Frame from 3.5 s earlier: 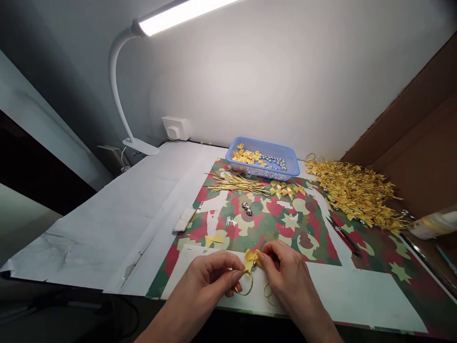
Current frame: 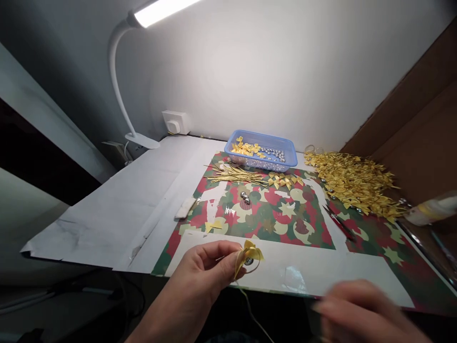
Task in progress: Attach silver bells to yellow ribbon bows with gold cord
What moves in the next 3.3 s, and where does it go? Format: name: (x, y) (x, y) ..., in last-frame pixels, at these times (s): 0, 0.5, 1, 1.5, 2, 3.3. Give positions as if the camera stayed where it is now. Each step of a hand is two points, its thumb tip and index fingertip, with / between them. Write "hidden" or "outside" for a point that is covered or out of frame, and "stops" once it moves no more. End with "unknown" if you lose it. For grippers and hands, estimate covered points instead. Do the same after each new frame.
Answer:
yellow ribbon bow with silver bell and gold cord: (250, 254) (252, 260) (252, 262) (253, 263) (254, 266) (254, 273)
left hand: (251, 250)/(250, 260) (253, 254)/(252, 263) (250, 255)/(251, 263) (253, 260)/(253, 267) (254, 258)/(253, 272) (259, 266)/(256, 278)

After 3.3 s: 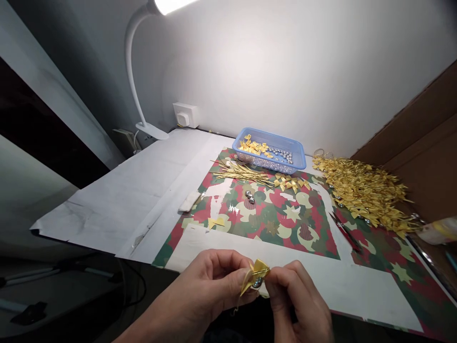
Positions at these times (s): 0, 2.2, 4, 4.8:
yellow ribbon bow with silver bell and gold cord: (257, 275) (255, 267) (220, 222) (253, 256)
left hand: (263, 269)/(259, 282) (247, 261)/(248, 277) (217, 217)/(216, 228) (250, 254)/(245, 271)
right hand: (275, 278)/(266, 293) (275, 277)/(271, 261) unknown

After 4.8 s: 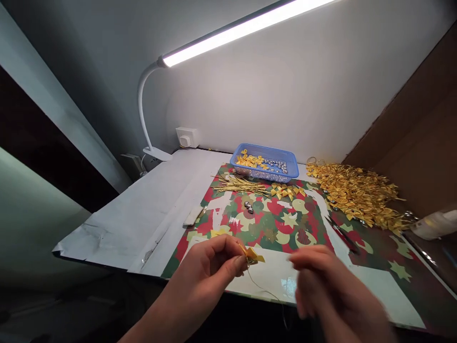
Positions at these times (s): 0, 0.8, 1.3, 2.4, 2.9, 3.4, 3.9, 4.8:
yellow ribbon bow with silver bell and gold cord: (251, 257) (256, 272) (255, 273) (257, 268) (257, 269) (256, 266) (250, 269) (250, 265)
left hand: (248, 256)/(245, 271) (251, 268)/(257, 286) (251, 274)/(253, 287) (253, 269)/(252, 285) (254, 263)/(252, 286) (251, 260)/(252, 275) (247, 262)/(241, 264) (247, 259)/(245, 259)
right hand: (305, 277)/(296, 263) (264, 276)/(259, 285) (262, 277)/(258, 293) (264, 275)/(258, 282) (265, 272)/(260, 288) (273, 262)/(263, 263) unknown

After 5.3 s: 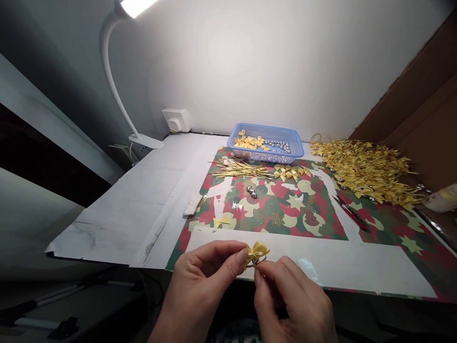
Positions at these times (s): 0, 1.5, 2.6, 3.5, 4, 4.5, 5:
yellow ribbon bow with silver bell and gold cord: (256, 254) (257, 257) (256, 263) (251, 256) (236, 240) (249, 249) (262, 242)
left hand: (254, 252)/(250, 251) (257, 259)/(255, 264) (255, 261)/(253, 269) (241, 262)/(257, 272) (226, 246)/(234, 251) (241, 249)/(247, 254) (252, 262)/(250, 232)
right hand: (265, 271)/(254, 279) (266, 272)/(254, 275) (265, 270)/(256, 279) (267, 259)/(251, 261) unknown

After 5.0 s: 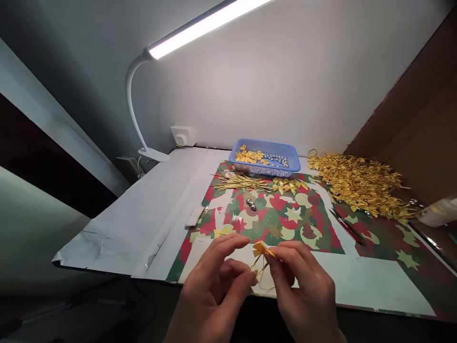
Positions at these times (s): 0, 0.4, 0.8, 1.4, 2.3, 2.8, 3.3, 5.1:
yellow ribbon bow with silver bell and gold cord: (262, 252) (261, 258) (258, 261) (262, 257) (256, 259) (232, 242) (255, 268) (256, 252)
left hand: (252, 270)/(251, 241) (259, 266)/(257, 263) (254, 257)/(253, 267) (252, 261)/(250, 244) (254, 258)/(261, 262) (231, 239)/(227, 255) (251, 256)/(246, 259) (256, 259)/(263, 265)
right hand: (277, 256)/(268, 260) (275, 263)/(267, 264) (264, 266)/(258, 265) (273, 260)/(272, 265) (277, 265)/(274, 259) unknown

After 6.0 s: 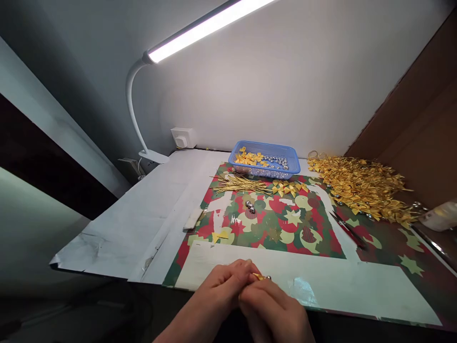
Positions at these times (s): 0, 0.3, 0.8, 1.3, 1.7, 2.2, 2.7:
yellow ribbon bow with silver bell and gold cord: (260, 277) (256, 265) (253, 269) (250, 270) (255, 267) (251, 270) (252, 264)
left hand: (255, 261)/(264, 284) (255, 267)/(254, 274) (255, 266)/(256, 278) (250, 258)/(248, 275) (258, 267)/(260, 276) (250, 254)/(247, 275) (257, 266)/(255, 285)

